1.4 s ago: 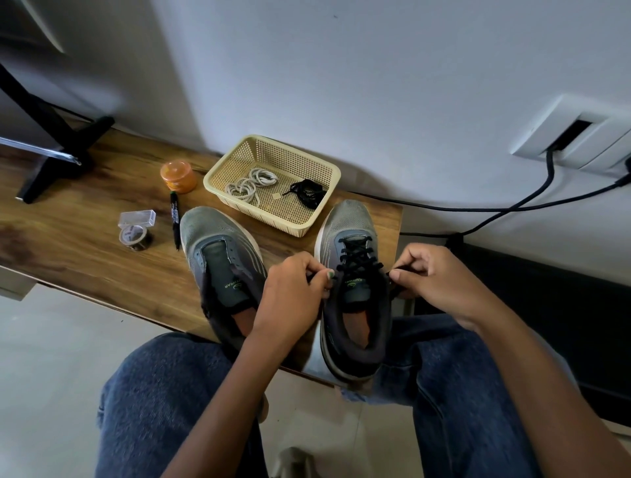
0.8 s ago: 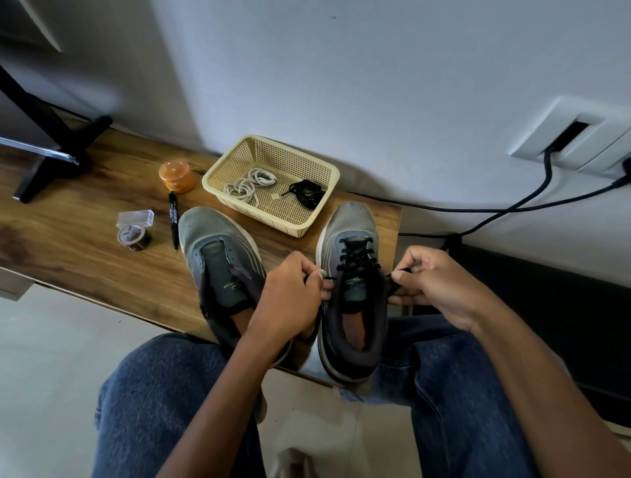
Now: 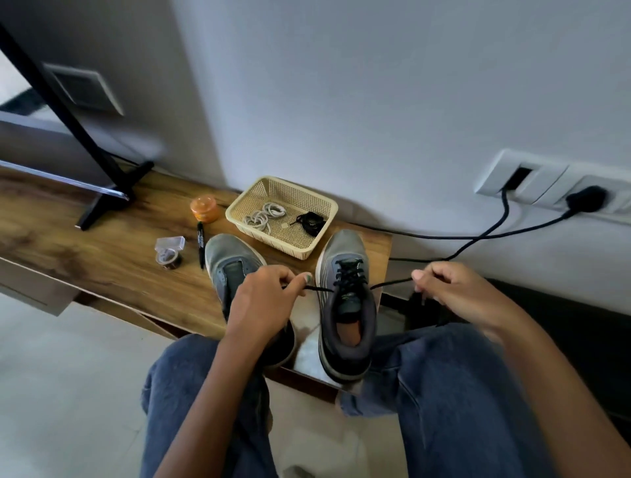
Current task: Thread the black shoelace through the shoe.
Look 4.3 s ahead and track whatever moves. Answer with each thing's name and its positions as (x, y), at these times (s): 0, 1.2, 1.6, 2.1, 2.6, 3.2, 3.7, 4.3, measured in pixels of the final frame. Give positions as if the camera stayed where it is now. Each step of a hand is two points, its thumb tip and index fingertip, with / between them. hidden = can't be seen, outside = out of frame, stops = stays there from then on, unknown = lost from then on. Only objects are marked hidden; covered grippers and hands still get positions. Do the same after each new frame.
black shoelace: (349, 281) (380, 268) (382, 265) (381, 265) (378, 259) (368, 284) (349, 293) (350, 288)
left hand: (307, 270)/(303, 296) (406, 179)/(398, 169) (406, 155)/(415, 151) (412, 161)/(419, 154) (419, 146)/(417, 151) (355, 292)/(351, 294) (347, 326)/(344, 323) (324, 302)/(317, 279)
right hand: (411, 271)/(413, 295) (411, 174)/(411, 180) (402, 176)/(422, 172) (400, 172)/(439, 167) (348, 245)/(352, 238) (405, 279)/(406, 268) (371, 320)/(356, 313) (382, 294)/(370, 278)

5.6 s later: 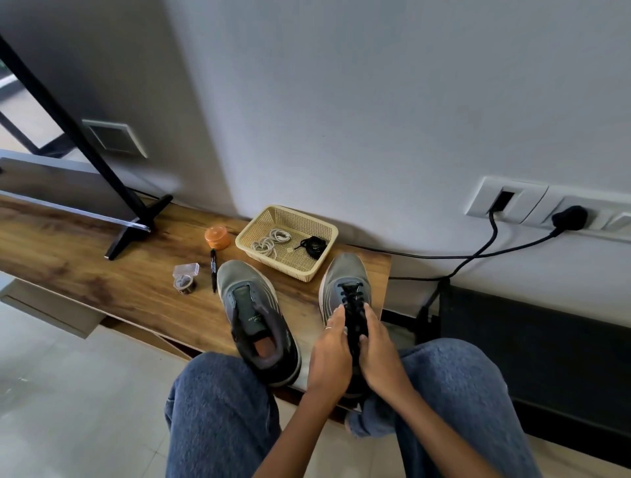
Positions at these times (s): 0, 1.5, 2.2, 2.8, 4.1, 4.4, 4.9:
grey sneaker: (350, 317) (212, 343) (258, 345) (260, 329) (261, 317) stops
grey sneaker: (257, 321) (265, 325) (344, 329) (334, 327) stops
black shoelace: (352, 304) (190, 332) (244, 330) (254, 303) stops
black shoelace: (314, 246) (314, 246) (314, 246) (314, 246) (323, 259) (325, 258) (310, 258)
left hand: (344, 324)/(343, 298) (182, 382)/(186, 369) (232, 365)/(236, 353) (243, 319)/(245, 315) (314, 252)/(320, 251) (315, 246)/(312, 267) (304, 259)/(304, 243)
right hand: (359, 331)/(365, 301) (290, 343)/(292, 345) (375, 361)/(375, 367) (349, 322)/(358, 335) (324, 251)/(317, 250) (341, 239)/(343, 241) (343, 249)/(350, 230)

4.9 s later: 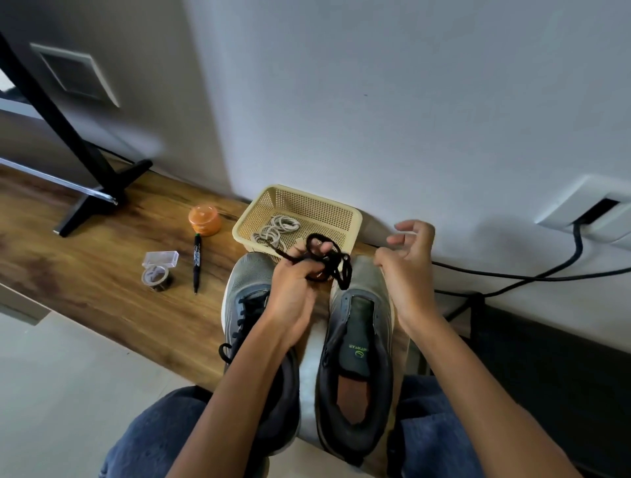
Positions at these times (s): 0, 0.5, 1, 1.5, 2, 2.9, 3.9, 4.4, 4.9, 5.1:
black shoelace: (325, 260) (314, 265) (314, 275) (308, 277) (336, 268) (376, 276) (347, 277) (357, 284) (368, 276) (372, 276)
left hand: (322, 265)/(325, 243) (300, 238)/(324, 229) (259, 239)/(277, 228) (291, 237)/(318, 232) (343, 261)/(364, 263) (296, 257)/(303, 256) (356, 284)/(348, 262) (343, 307)/(339, 298) (341, 304)/(340, 295) (339, 303)/(340, 294)
right hand: (379, 256)/(391, 231) (335, 254)/(335, 264) (420, 245)/(426, 238) (353, 253)/(350, 242) (335, 272)/(325, 239) (465, 277)/(456, 249) (348, 279)/(352, 281) (355, 301)/(355, 304) (348, 298)/(350, 302) (349, 300)/(348, 304)

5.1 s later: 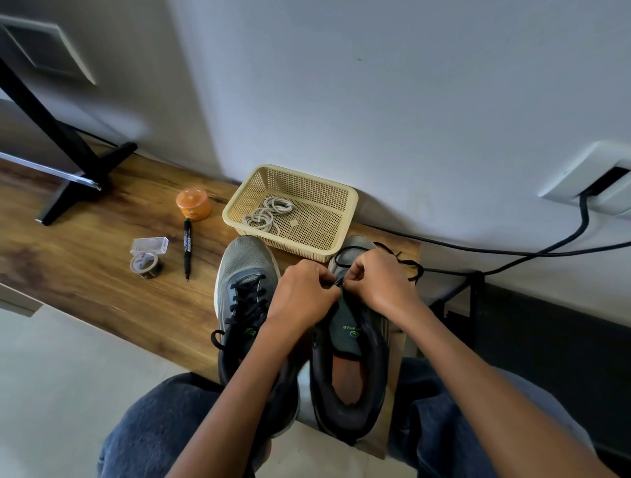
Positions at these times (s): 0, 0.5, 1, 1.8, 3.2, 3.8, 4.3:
black shoelace: (370, 256) (381, 259) (378, 258) (326, 270) (300, 266) (344, 233) (325, 218)
left hand: (335, 285)/(336, 276) (338, 284)/(336, 276) (337, 268)/(332, 272) (155, 214)/(159, 213) (163, 218)/(162, 214) (319, 233)/(329, 258) (195, 215)/(218, 220)
right hand: (346, 282)/(345, 286) (345, 284)/(340, 285) (350, 279)/(348, 266) (352, 294)/(347, 287) (342, 292)/(340, 288) (378, 220)/(382, 219) (451, 196)/(456, 208)

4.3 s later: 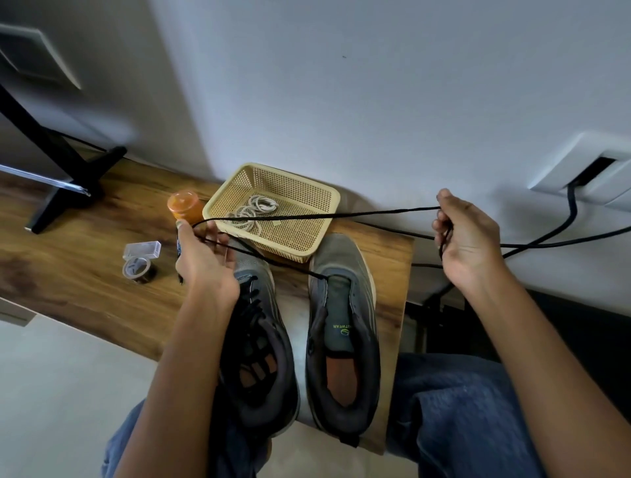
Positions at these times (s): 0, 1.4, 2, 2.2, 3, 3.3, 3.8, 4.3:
black shoelace: (315, 216) (310, 220) (315, 246) (317, 238) (328, 254) (329, 264) (348, 281) (352, 285)
left hand: (186, 217)/(208, 222) (290, 217)/(306, 227) (311, 243)/(316, 265) (302, 235)/(306, 256) (340, 246)/(341, 242) (336, 257)/(337, 253) (341, 279)/(342, 278) (344, 278)/(343, 282)
right hand: (440, 191)/(446, 202) (323, 244)/(322, 250) (318, 251)/(311, 220) (323, 242)/(326, 245) (339, 241)/(351, 242) (330, 298)/(358, 288) (364, 293)/(358, 290) (364, 293)/(357, 289)

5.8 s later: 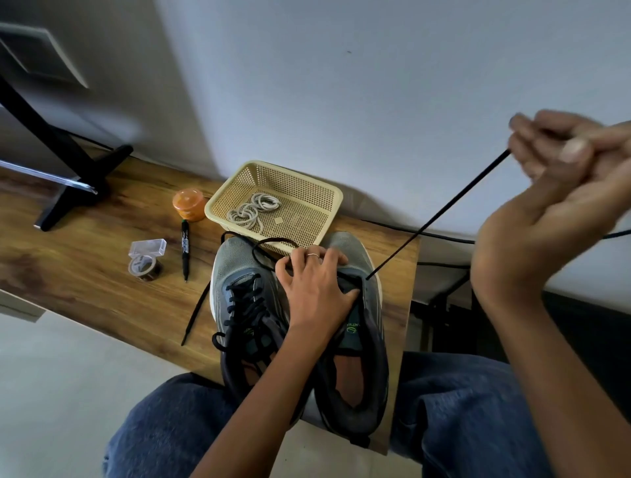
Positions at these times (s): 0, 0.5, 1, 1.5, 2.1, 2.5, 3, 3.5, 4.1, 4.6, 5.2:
black shoelace: hidden hidden hidden (510, 155) (506, 186) (507, 200) (598, 258) (541, 270) (499, 272) outside outside

